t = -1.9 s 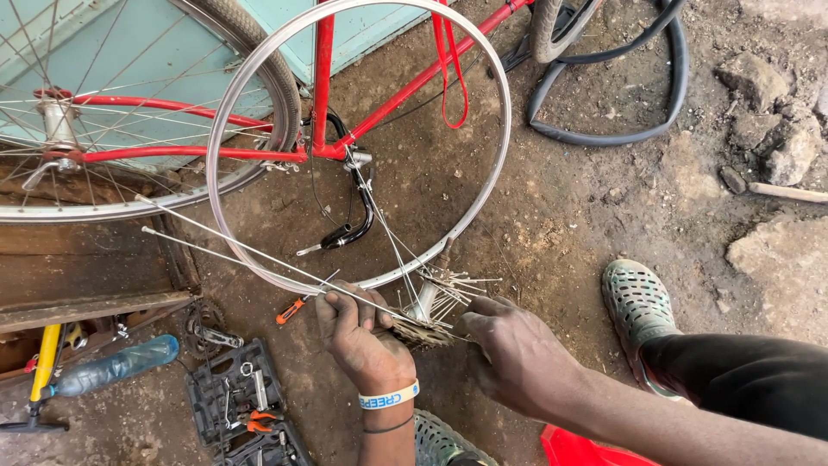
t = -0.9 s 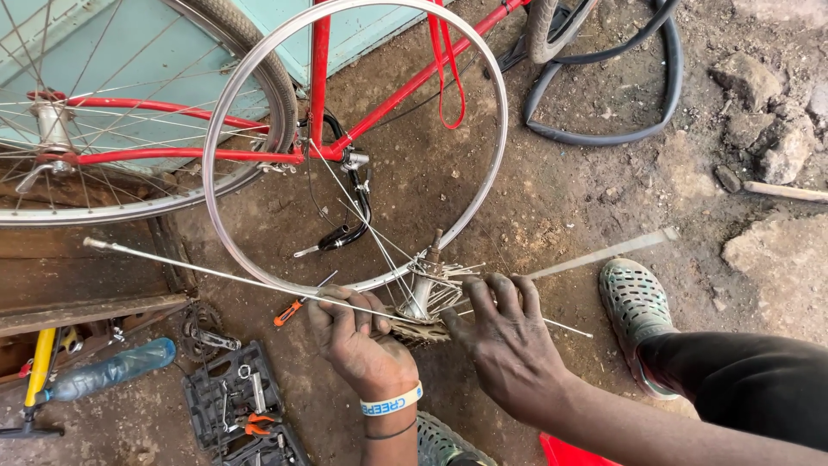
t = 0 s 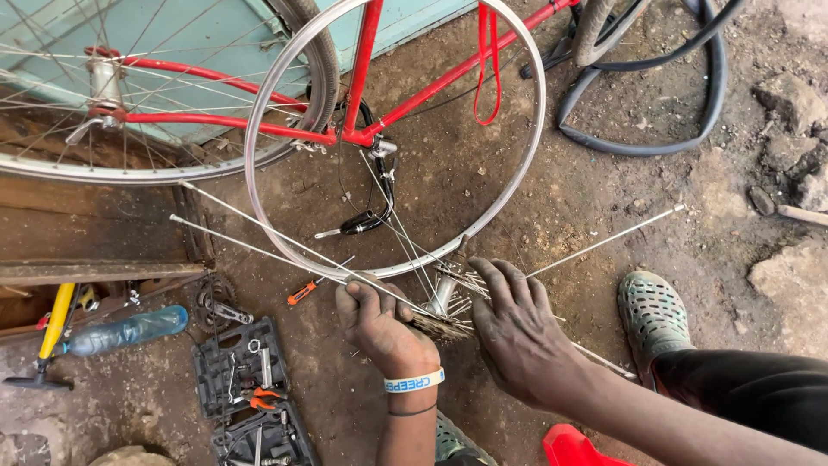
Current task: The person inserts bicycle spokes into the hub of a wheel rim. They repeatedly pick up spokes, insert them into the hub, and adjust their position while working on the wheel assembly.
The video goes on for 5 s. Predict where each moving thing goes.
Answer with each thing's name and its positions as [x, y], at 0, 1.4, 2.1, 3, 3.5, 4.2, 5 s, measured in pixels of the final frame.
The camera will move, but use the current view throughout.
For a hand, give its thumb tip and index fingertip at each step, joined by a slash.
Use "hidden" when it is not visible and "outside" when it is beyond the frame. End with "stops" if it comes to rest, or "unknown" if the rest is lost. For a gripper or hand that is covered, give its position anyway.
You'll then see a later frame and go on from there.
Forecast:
bicycle hub with sprockets and loose spokes: [439, 308] [415, 286] [404, 291] [405, 295] [470, 311] [483, 286] [490, 297]
left hand: [355, 283]/[369, 298] [358, 264]/[385, 274] [340, 272]/[366, 279] [342, 271]/[368, 282] [432, 268]/[455, 279] [410, 261]/[435, 267] [452, 262]/[475, 260]
right hand: [487, 328]/[484, 314] [543, 278]/[560, 274] [532, 267]/[572, 251] [529, 225]/[516, 207] [470, 294]/[473, 310] [493, 262]/[487, 268] [483, 293]/[472, 291]

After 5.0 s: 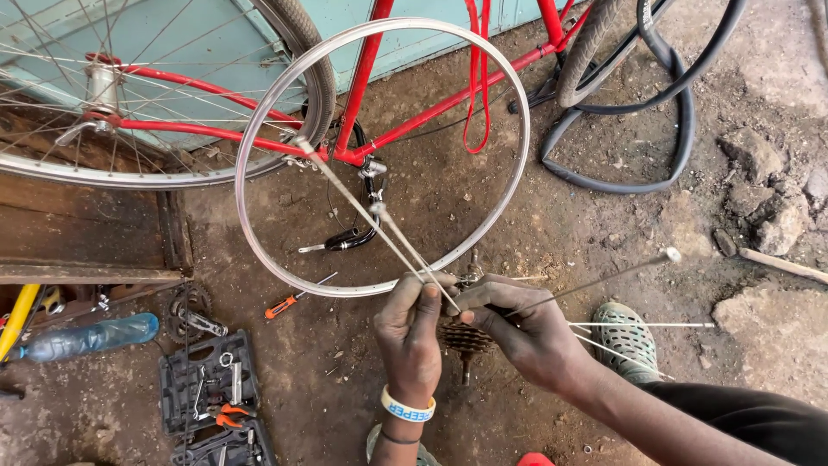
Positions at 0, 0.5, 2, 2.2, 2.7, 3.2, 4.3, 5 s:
bicycle hub with sprockets and loose spokes: [467, 320] [469, 325] [463, 321] [447, 323] [445, 311] [449, 301] [431, 281] [418, 285]
left hand: [432, 284]/[455, 283] [441, 287]/[464, 291] [428, 291]/[440, 289] [408, 286]/[420, 281] [388, 284]/[394, 279] [378, 292]/[384, 286] [428, 293]/[429, 280] [409, 294]/[411, 274]
right hand: [461, 316]/[450, 313] [462, 315]/[455, 314] [461, 317]/[454, 317] [457, 331]/[451, 335] [481, 290]/[472, 295] [496, 285]/[481, 293] [534, 270]/[505, 272] [465, 426]/[448, 380]

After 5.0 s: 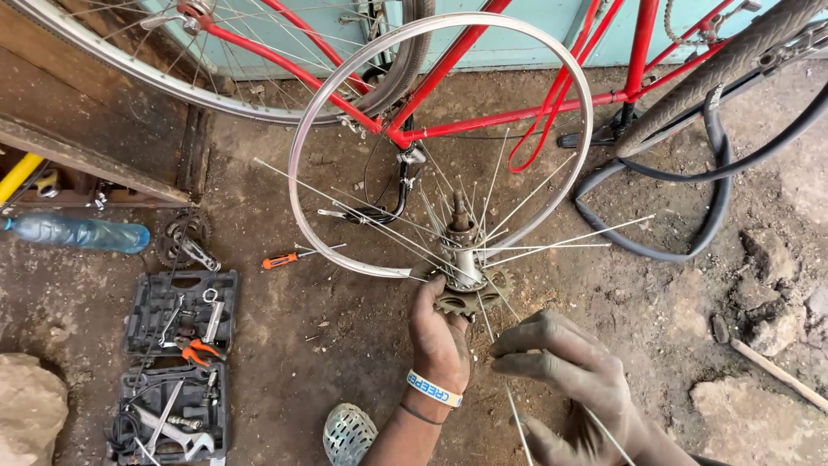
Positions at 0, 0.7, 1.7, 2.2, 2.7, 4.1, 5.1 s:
bicycle hub with sprockets and loose spokes: [464, 274] [460, 272] [465, 272] [481, 279] [486, 280] [498, 286] [499, 288]
left hand: [439, 282]/[443, 264] [435, 283]/[440, 255] [440, 286]/[442, 259] [456, 290]/[470, 284] [462, 290]/[475, 289] [475, 295]/[488, 298] [476, 302]/[486, 301]
right hand: [515, 419]/[492, 372] [515, 427]/[492, 374] [521, 423]/[495, 367] [588, 340]/[547, 320] [592, 333]/[553, 315] [585, 318]/[559, 300] [602, 304]/[563, 302]

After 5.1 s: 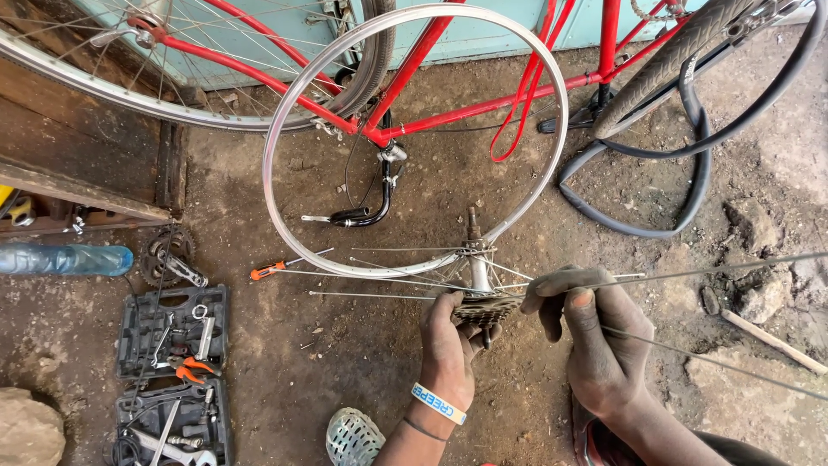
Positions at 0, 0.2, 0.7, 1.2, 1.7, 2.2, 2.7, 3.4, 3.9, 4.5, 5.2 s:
bicycle hub with sprockets and loose spokes: [480, 285] [482, 286] [500, 292] [518, 303] [527, 307] [516, 305] [525, 297] [534, 307] [530, 310] [484, 284] [464, 283]
left hand: [461, 299]/[471, 297] [462, 300]/[473, 299] [472, 298]/[485, 300] [466, 300]/[497, 308] [473, 297]/[493, 314] [464, 297]/[480, 311] [456, 289]/[475, 301] [465, 294]/[485, 312] [463, 299]/[478, 311] [412, 280]/[425, 286] [398, 275]/[417, 288]
right hand: [578, 295]/[542, 295] [585, 293]/[538, 284] [571, 305]/[532, 329] [563, 301]/[534, 328] [548, 313]/[533, 341] [570, 300]/[528, 321] [627, 317]/[556, 308] [610, 338]/[554, 326] [538, 316]/[542, 297] [589, 280]/[582, 314] [549, 303]/[496, 289]

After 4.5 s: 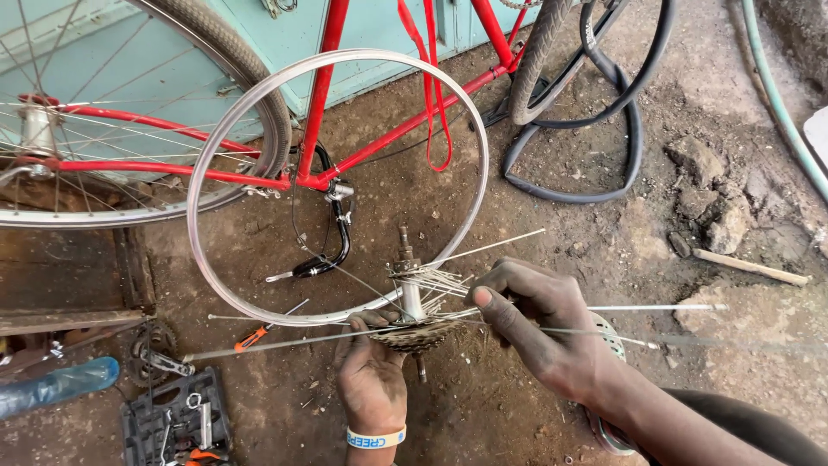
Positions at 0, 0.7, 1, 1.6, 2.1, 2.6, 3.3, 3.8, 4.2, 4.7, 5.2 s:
bicycle hub with sprockets and loose spokes: [411, 315] [394, 319] [399, 321] [396, 322] [412, 324] [451, 343] [450, 358] [453, 371] [458, 362] [436, 359] [432, 352]
left hand: [358, 323]/[372, 325] [336, 326]/[358, 333] [339, 325]/[360, 334] [338, 328]/[355, 334] [363, 320]/[383, 329] [419, 325]/[438, 344] [433, 331]/[444, 348] [434, 331]/[430, 360] [429, 323]/[426, 355] [399, 329]/[394, 352] [413, 323]/[414, 350]
right hand: [478, 296]/[489, 327] [458, 323]/[423, 316] [460, 326]/[423, 327] [463, 333]/[444, 318] [451, 328]/[442, 316] [470, 344]/[496, 358] [503, 386]/[483, 370] [467, 271]/[447, 318] [485, 247]/[466, 272] [434, 321]/[428, 341] [414, 345]/[407, 340]

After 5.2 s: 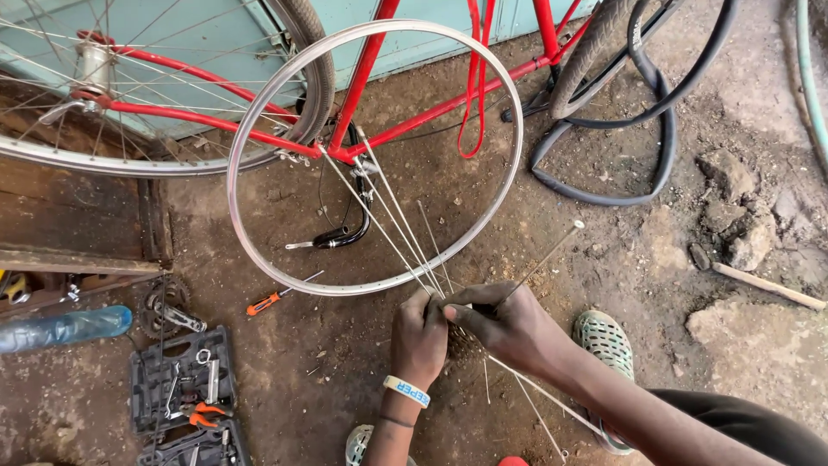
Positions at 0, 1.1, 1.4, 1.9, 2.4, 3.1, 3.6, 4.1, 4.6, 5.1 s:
bicycle hub with sprockets and loose spokes: [455, 326] [464, 296] [460, 295] [455, 302] [456, 298] [479, 322] [482, 322] [479, 321] [458, 308] [426, 305]
left hand: [437, 298]/[435, 324] [447, 291]/[448, 296] [432, 286]/[445, 290] [431, 282]/[444, 293] [426, 280]/[446, 295] [461, 294]/[480, 305] [472, 295]/[480, 317] [469, 295]/[475, 317] [430, 282]/[446, 300] [379, 269]/[401, 293]
right hand: [443, 315]/[434, 311] [473, 284]/[490, 302] [480, 280]/[494, 297] [482, 271]/[493, 295] [527, 233]/[496, 253] [475, 276]/[477, 288] [474, 280]/[480, 301] [471, 286]/[474, 304] [491, 274]/[482, 294] [610, 344]/[483, 366]

